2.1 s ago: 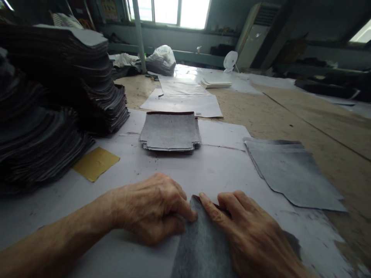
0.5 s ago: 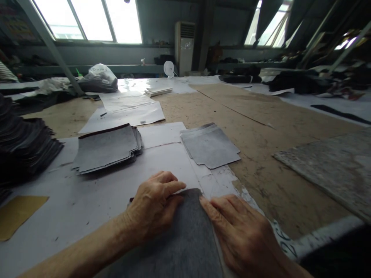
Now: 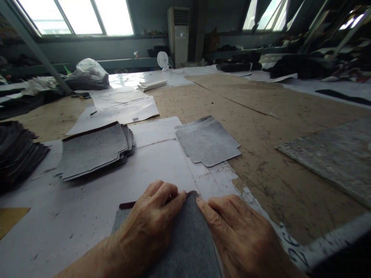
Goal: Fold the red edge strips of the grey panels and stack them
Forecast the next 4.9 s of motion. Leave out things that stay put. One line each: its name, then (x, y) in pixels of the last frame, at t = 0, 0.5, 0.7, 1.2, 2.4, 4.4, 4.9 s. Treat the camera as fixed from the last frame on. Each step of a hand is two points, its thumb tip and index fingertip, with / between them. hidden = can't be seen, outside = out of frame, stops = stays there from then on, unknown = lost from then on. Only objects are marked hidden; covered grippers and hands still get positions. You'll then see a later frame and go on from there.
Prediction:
grey panel with red edge: (177, 247) (173, 245) (174, 245) (178, 243) (161, 265) (102, 195) (56, 192)
left hand: (171, 204)/(193, 194) (173, 203)/(196, 192) (176, 205)/(197, 194) (180, 210)/(199, 196) (156, 216)/(181, 197) (91, 171)/(103, 174) (50, 155)/(59, 167)
right hand: (219, 222)/(199, 203) (217, 218)/(196, 203) (217, 217)/(197, 200) (218, 207)/(203, 195) (227, 189)/(212, 184) (145, 154)/(165, 163) (105, 139)/(125, 148)

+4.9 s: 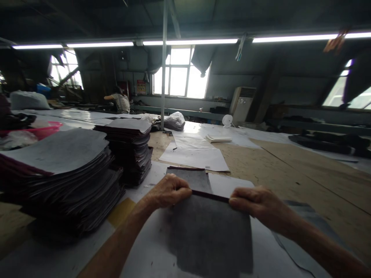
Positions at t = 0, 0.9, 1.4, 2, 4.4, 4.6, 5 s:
grey panel with red edge: (211, 233) (191, 186) (190, 185) (187, 187) stops
grey panel with red edge: (310, 239) (310, 239) (310, 239) (326, 247) outside outside outside
left hand: (191, 192)/(188, 201) (194, 194)/(191, 193) (194, 197)/(192, 187) (245, 248)/(254, 250) outside/(260, 270) outside/(256, 269) outside
right hand: (228, 199)/(235, 211) (196, 167)/(199, 166) (288, 252)/(289, 240) (315, 273)/(306, 277) outside outside outside

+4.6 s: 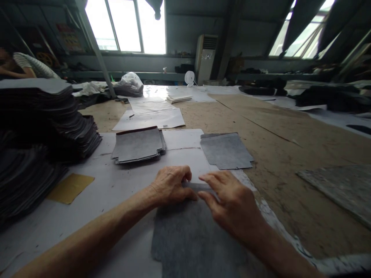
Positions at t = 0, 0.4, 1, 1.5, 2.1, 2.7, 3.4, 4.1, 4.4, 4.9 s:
grey panel with red edge: (197, 232) (196, 227) (194, 227) (192, 227) (187, 222) (179, 212) (175, 206) (174, 206) stops
left hand: (197, 195)/(190, 181) (182, 189)/(191, 185) (180, 194)/(190, 194) (180, 193)/(187, 193) (167, 191)/(176, 193) (152, 190)/(166, 190) (149, 187)/(162, 189) (146, 198)/(151, 204) stops
right hand: (201, 192)/(195, 185) (203, 186)/(197, 186) (204, 194)/(196, 190) (199, 191)/(189, 189) (196, 193)/(184, 189) (183, 193)/(174, 190) (174, 191)/(165, 189) (178, 190)/(161, 186) (177, 192)/(161, 188) (176, 188)/(161, 187)

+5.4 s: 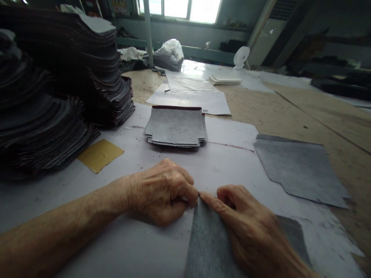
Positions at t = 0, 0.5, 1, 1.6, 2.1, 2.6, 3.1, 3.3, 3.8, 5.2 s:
grey panel with red edge: (234, 247) (243, 269) outside outside outside outside outside outside outside (262, 233)
left hand: (180, 203)/(180, 211) (183, 202)/(189, 212) (238, 208)/(246, 201) (288, 226)/(299, 235) (284, 229)/(304, 241) (282, 239)/(308, 241) (275, 228)/(306, 229) (258, 229)/(293, 230) (255, 234)/(285, 231) (235, 189)/(233, 190)
right hand: (226, 207)/(203, 193) (247, 217)/(221, 204) outside/(311, 255) (331, 276)/(302, 245) outside/(299, 244) outside/(316, 246) outside/(301, 231) outside/(302, 233) (356, 259)/(325, 239) unknown

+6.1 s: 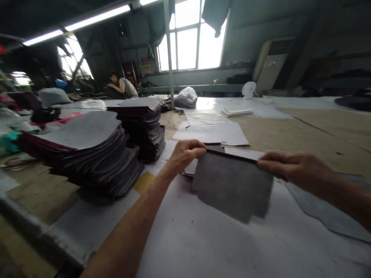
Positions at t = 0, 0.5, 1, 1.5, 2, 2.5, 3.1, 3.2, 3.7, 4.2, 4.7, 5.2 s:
grey panel with red edge: (233, 184) (208, 160) (205, 161) (206, 159) (204, 156) (196, 137) (193, 139) stops
stack of folded grey panels: (194, 164) (194, 164) (205, 163) (206, 161) (204, 158) (196, 139) (193, 141) stops
grey panel with red edge: (330, 207) (330, 207) (330, 207) (330, 207) (330, 207) (330, 207) (330, 207) (330, 207) (339, 198) (331, 193) (337, 196) (333, 196)
left hand: (207, 150)/(208, 151) (188, 150)/(183, 148) (187, 150)/(182, 149) (187, 152)/(182, 151) (186, 152)/(182, 151) (168, 146)/(168, 146) (183, 148)/(175, 143) (191, 151)/(182, 141) (229, 180)/(239, 170) (346, 227)/(354, 219) (358, 241)/(356, 235) (354, 238)/(349, 231)

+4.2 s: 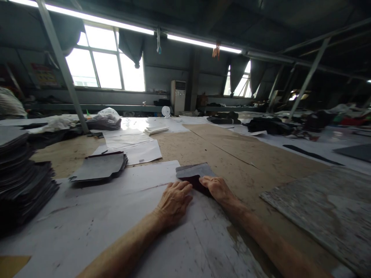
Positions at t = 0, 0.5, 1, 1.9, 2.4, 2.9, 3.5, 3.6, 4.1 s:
grey panel with red edge: (196, 175) (202, 174) (199, 175) (269, 141) (202, 276) outside outside outside outside
left hand: (192, 197)/(196, 189) (197, 202)/(198, 198) (196, 201)/(196, 197) (194, 196)/(189, 188) (167, 188)/(166, 193) (156, 250)/(159, 231) (154, 250)/(156, 234) (150, 246)/(157, 238) (146, 245)/(161, 238)
right hand: (198, 182)/(201, 184) (190, 182)/(194, 184) (187, 184)/(192, 184) (266, 115)/(267, 126) (193, 276)/(181, 273) outside (175, 242)/(169, 235) (176, 239)/(169, 233) (176, 236)/(170, 242)

